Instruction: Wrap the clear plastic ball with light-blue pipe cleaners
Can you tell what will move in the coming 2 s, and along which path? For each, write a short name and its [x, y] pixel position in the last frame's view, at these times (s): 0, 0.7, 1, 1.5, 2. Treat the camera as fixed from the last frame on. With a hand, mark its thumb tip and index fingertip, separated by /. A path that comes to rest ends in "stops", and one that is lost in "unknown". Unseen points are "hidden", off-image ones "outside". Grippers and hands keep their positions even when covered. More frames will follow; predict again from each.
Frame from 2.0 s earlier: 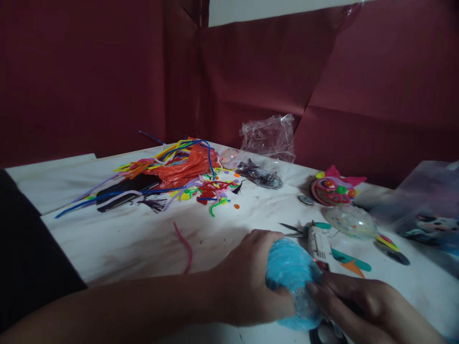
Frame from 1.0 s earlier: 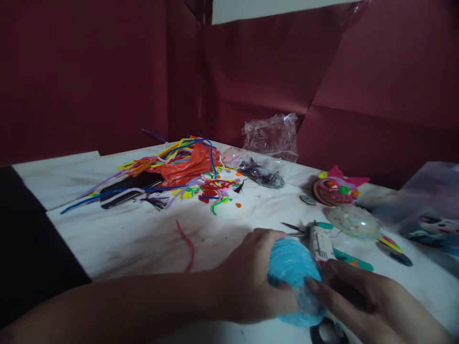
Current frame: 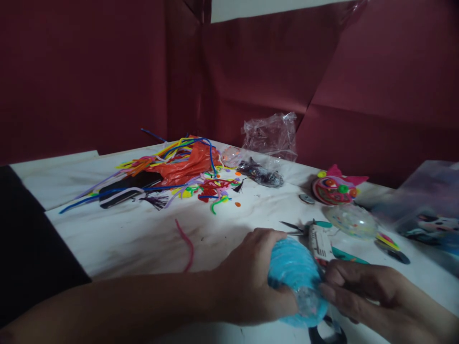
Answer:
clear plastic ball wrapped in light-blue pipe cleaners: [297, 281] [294, 279] [294, 280] [290, 282] [286, 287]
left hand: [298, 303]/[288, 238] [293, 298]/[284, 236] [296, 297]/[286, 242] [303, 292]/[284, 244] [325, 310]/[301, 250]
right hand: [317, 280]/[337, 311] [313, 288]/[316, 305] [315, 286]/[317, 301] [316, 288]/[320, 303] [314, 288]/[325, 301]

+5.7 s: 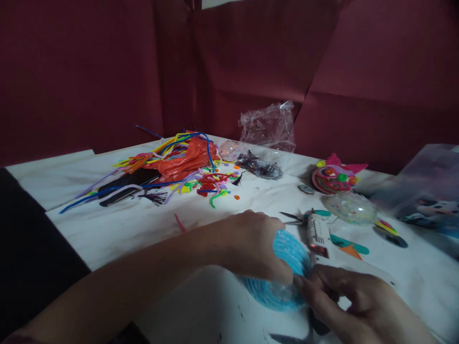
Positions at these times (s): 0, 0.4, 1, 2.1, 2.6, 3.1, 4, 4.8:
clear plastic ball wrapped in light-blue pipe cleaners: [280, 269] [280, 270] [279, 269] [277, 268] [284, 262] [284, 257] [308, 300] [310, 305]
left hand: [293, 282]/[281, 253] [294, 284]/[280, 255] [290, 283]/[279, 256] [295, 276]/[280, 239] [293, 290]/[292, 224] [286, 216]/[275, 201] [280, 221]/[281, 225] [313, 246]/[297, 224]
right hand: [298, 278]/[314, 317] [298, 276]/[315, 313] [299, 269]/[322, 305] [299, 272]/[320, 296] [311, 250]/[322, 284] unknown

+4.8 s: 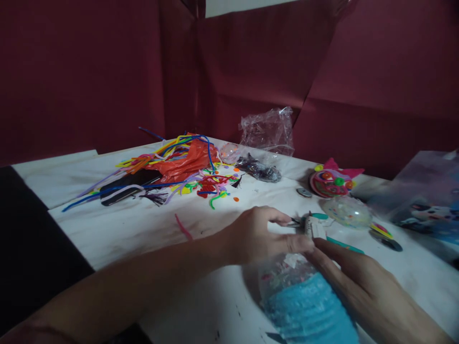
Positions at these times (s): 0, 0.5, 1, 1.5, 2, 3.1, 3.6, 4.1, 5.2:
clear plastic ball wrapped in light-blue pipe cleaners: [305, 301] [302, 244] [298, 227] [308, 238] [308, 242] [315, 260] [316, 265] [322, 282] [313, 238]
left hand: [308, 245]/[294, 224] [312, 233]/[304, 224] [287, 208]/[298, 204] [318, 246]/[309, 216] [320, 254]/[304, 218] [322, 253]/[306, 238] [309, 249]/[295, 232] [321, 281]/[326, 251] [316, 241]/[292, 210]

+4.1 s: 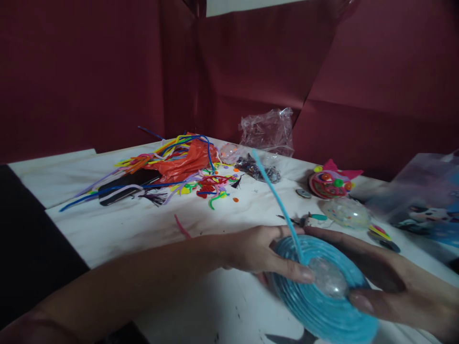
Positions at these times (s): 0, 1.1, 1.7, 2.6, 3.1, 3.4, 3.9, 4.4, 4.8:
clear plastic ball wrapped in light-blue pipe cleaners: [321, 285] [313, 240] [361, 262] [358, 272] [363, 276] [364, 276] [360, 278] [363, 279] [359, 279]
left hand: [321, 284]/[326, 253] [316, 243]/[292, 212] [390, 278]/[339, 226] [387, 313]/[320, 224] [395, 323]/[323, 225] [390, 319]/[324, 225] [396, 328]/[326, 227] [394, 326]/[328, 228] [389, 305]/[336, 236]
right hand: [342, 286]/[306, 232] [320, 251]/[324, 204] [389, 276]/[356, 217] [388, 293]/[366, 230] [409, 293]/[373, 234] [430, 327]/[377, 233] [381, 298]/[368, 235] [388, 297]/[367, 237] [388, 296]/[359, 239]

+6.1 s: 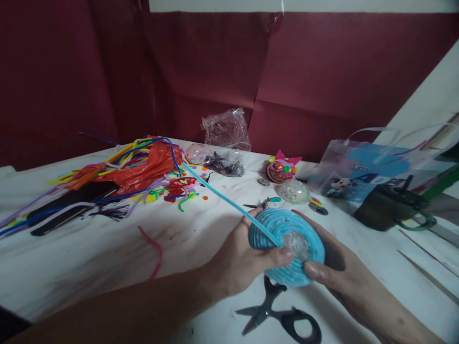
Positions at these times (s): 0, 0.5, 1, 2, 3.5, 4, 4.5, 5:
clear plastic ball wrapped in light-blue pipe cleaners: [287, 247] [286, 248] [291, 253] [282, 243] [273, 245] [273, 243] [282, 277] [291, 263]
left hand: [299, 252]/[283, 218] [296, 250]/[278, 218] [309, 268]/[291, 223] [297, 251]/[272, 216] [288, 246]/[270, 221] [287, 248]/[270, 216] [304, 308]/[282, 218] [315, 303]/[271, 211]
right hand: [304, 258]/[290, 214] [303, 256]/[288, 214] [309, 266]/[288, 217] [297, 246]/[288, 214] [283, 248]/[274, 226] [300, 243]/[278, 222] [277, 262]/[269, 229] [295, 236]/[281, 225]

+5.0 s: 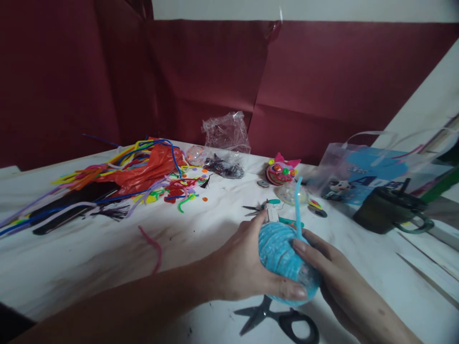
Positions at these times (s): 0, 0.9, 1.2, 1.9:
clear plastic ball wrapped in light-blue pipe cleaners: [288, 263] [279, 256] [271, 244] [244, 210]
right hand: [291, 236]/[279, 226] [310, 251]/[301, 249] [322, 246]/[307, 227] [282, 238]/[279, 223]

